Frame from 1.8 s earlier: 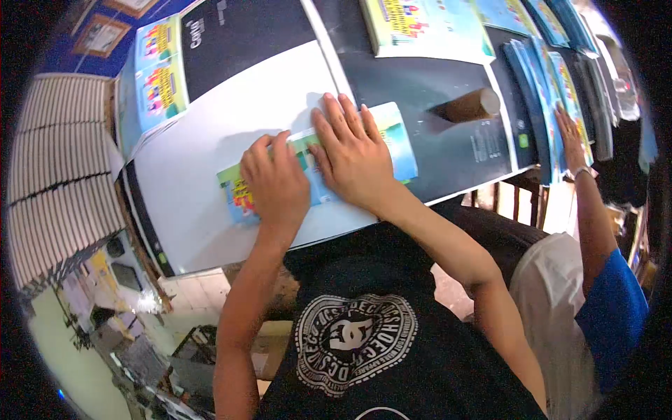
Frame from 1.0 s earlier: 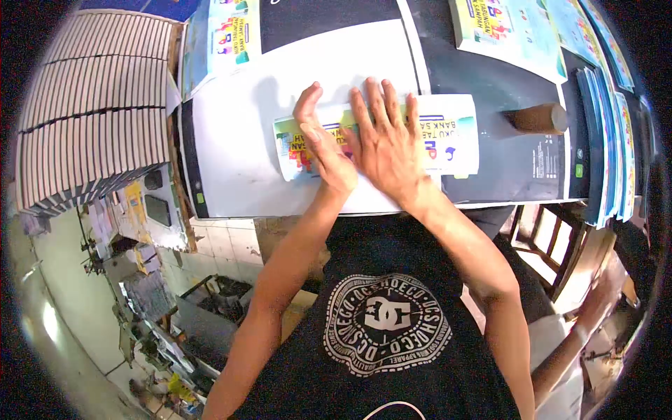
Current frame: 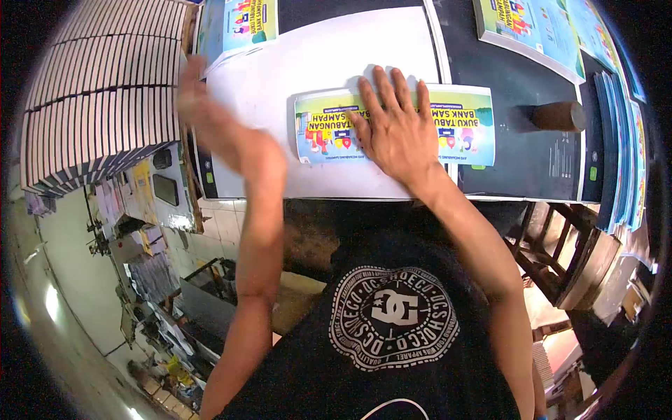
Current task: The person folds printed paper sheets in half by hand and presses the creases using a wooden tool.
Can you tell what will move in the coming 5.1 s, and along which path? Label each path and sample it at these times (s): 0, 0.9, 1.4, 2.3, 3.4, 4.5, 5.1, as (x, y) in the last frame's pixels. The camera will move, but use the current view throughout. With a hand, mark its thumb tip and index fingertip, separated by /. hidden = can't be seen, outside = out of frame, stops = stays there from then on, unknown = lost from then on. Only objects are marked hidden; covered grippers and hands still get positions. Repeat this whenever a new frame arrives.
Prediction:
bunch of printed cover sheets: (395, 126) (393, 126) (390, 127) (391, 130) (356, 175) (393, 93) (396, 145)
left hand: (199, 98)/(200, 69) (117, 244)/(109, 152) (107, 298)/(74, 212) (337, 173)/(340, 85) (309, 192)/(308, 170) (344, 152)/(308, 105) (378, 158)/(351, 93)
right hand: (357, 116)/(368, 80) (355, 115)/(367, 86) (359, 110)/(366, 87) (366, 108)/(362, 87) (349, 203)/(344, 150) (374, 175)/(383, 64) (480, 135)/(458, 112)

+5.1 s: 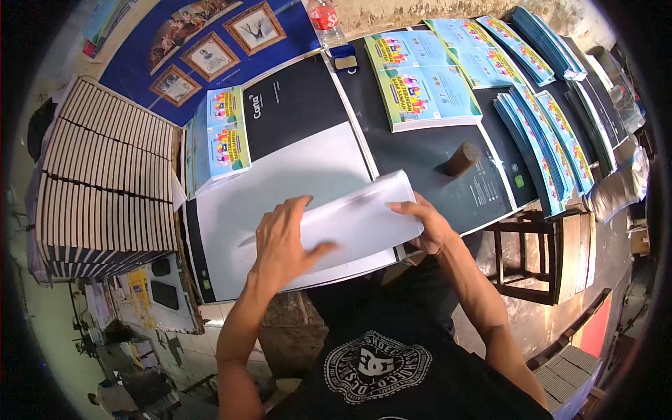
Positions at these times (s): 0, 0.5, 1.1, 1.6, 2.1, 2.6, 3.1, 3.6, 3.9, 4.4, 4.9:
bunch of printed cover sheets: (341, 228) (338, 239) (368, 202) (335, 219) (340, 223) (332, 228) (318, 195) (320, 221) (322, 220) (315, 239) (335, 246)
left hand: (332, 239)/(306, 201) (302, 200)/(292, 207) (250, 200)/(251, 196) (259, 236)/(248, 221) (272, 229)/(252, 224) (269, 231)/(257, 231) (271, 232)/(262, 232) (274, 243)/(265, 241) (279, 241)/(269, 233) (260, 255)/(254, 243) (286, 271)/(291, 260)
right hand: (393, 202)/(380, 194) (400, 240)/(386, 229) (414, 211)/(401, 203) (410, 217)/(405, 207) (386, 210)/(392, 201) (399, 206)/(403, 196) (385, 207)/(394, 201) (389, 210)/(393, 203) (391, 209)/(394, 200) (403, 216)/(395, 183) (419, 227)/(410, 217)

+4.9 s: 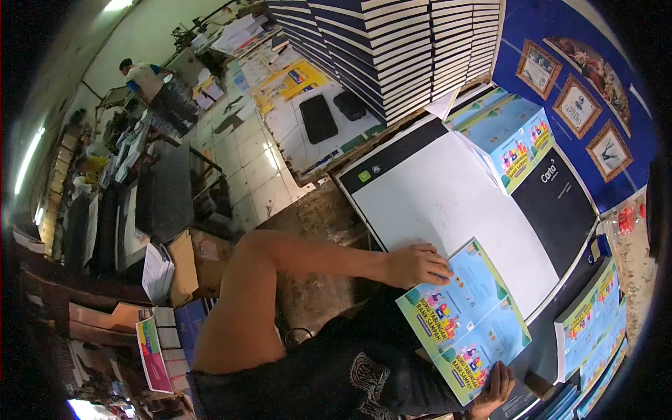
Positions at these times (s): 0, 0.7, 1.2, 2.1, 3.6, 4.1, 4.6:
bunch of printed cover sheets: (467, 320) (472, 325) (472, 327) (474, 319) (525, 308) (514, 290) (484, 329)
left hand: (431, 281)/(445, 283) (425, 283)/(445, 279) (428, 280)/(446, 276) (435, 284)/(440, 280) (474, 273)/(474, 255) (468, 249)/(469, 241) (452, 282)/(451, 276)
right hand: (493, 381)/(496, 367) (482, 378)/(493, 360) (481, 377)/(496, 361) (492, 375)/(499, 368) (530, 358)/(544, 351) (518, 342)/(519, 339) (499, 371)/(489, 371)

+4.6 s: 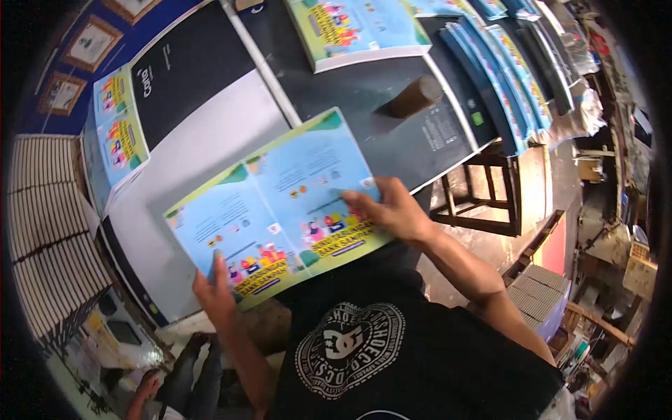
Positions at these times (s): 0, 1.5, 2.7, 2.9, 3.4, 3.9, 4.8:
bunch of printed cover sheets: (278, 215) (286, 232) (285, 233) (283, 230) (263, 206) (256, 210) (261, 201)
left hand: (218, 258)/(218, 250) (242, 298)/(213, 272) (229, 277)/(217, 268) (226, 275)/(214, 267) (224, 250)/(218, 250) (222, 253)/(218, 255) (237, 183)/(221, 165)
right hand: (346, 194)/(347, 203) (377, 215)/(355, 196) (365, 204)/(352, 167) (366, 202)/(351, 164) (343, 194)/(347, 127) (226, 218)/(219, 169) (242, 182)/(227, 148)

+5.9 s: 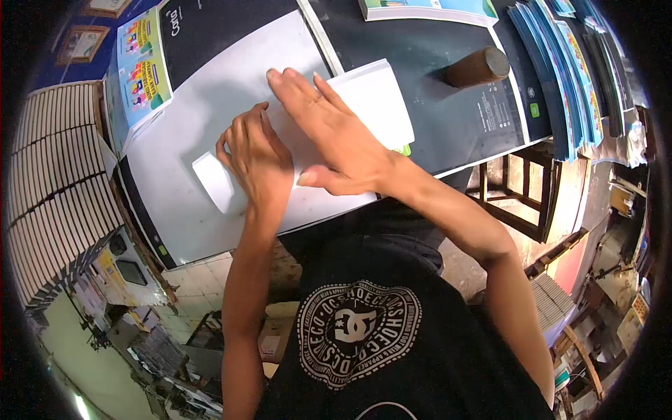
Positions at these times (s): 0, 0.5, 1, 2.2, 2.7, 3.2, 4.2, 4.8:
bunch of printed cover sheets: (310, 134) (294, 136) (293, 144) (305, 139) (297, 139) (294, 143) (294, 141) (288, 146)
brown cylindrical wooden tool: (476, 68) (476, 68) (476, 68) (476, 68) (476, 115) (364, 161) (432, 148) (377, 160)
left hand: (267, 122)/(264, 106) (267, 121)/(266, 110) (167, 196)/(143, 193) (291, 113)/(283, 94) (290, 114)/(282, 91) (294, 115)/(278, 92) (292, 115)/(280, 91) (297, 110)/(275, 99)
right hand: (295, 208)/(277, 81) (328, 103)/(332, 43) (274, 132)/(281, 88) (581, 96)/(575, 53) (543, 135)/(477, 110) (328, 171)/(339, 165) (450, 144)/(415, 149) (351, 166)/(346, 172)

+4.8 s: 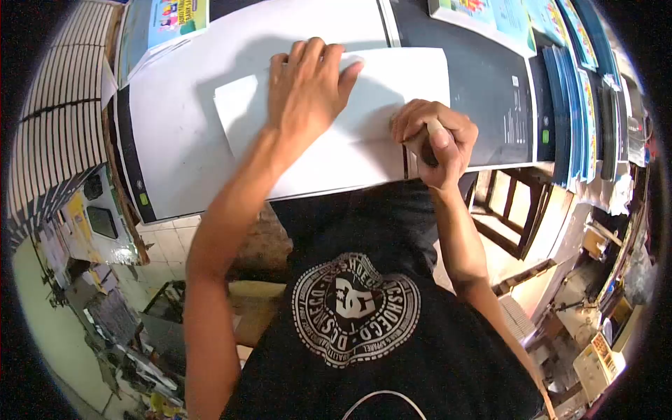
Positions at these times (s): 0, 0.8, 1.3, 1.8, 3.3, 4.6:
bunch of printed cover sheets: (336, 103) (327, 101) (322, 102) (326, 101) (362, 88) (383, 116)
brown cylindrical wooden tool: (422, 139) (340, 172) (301, 181) (443, 184) (468, 123) (534, 112)
left hand: (358, 70)/(336, 54) (342, 62)/(335, 54) (339, 60)/(328, 54) (342, 64)/(334, 56) (281, 90)/(265, 56) (378, 166)/(385, 150)
right hand: (422, 131)/(407, 138) (298, 194)/(329, 177) (245, 224)/(291, 204) (366, 207)/(377, 184) (493, 121)/(461, 117) (553, 100)/(550, 92)

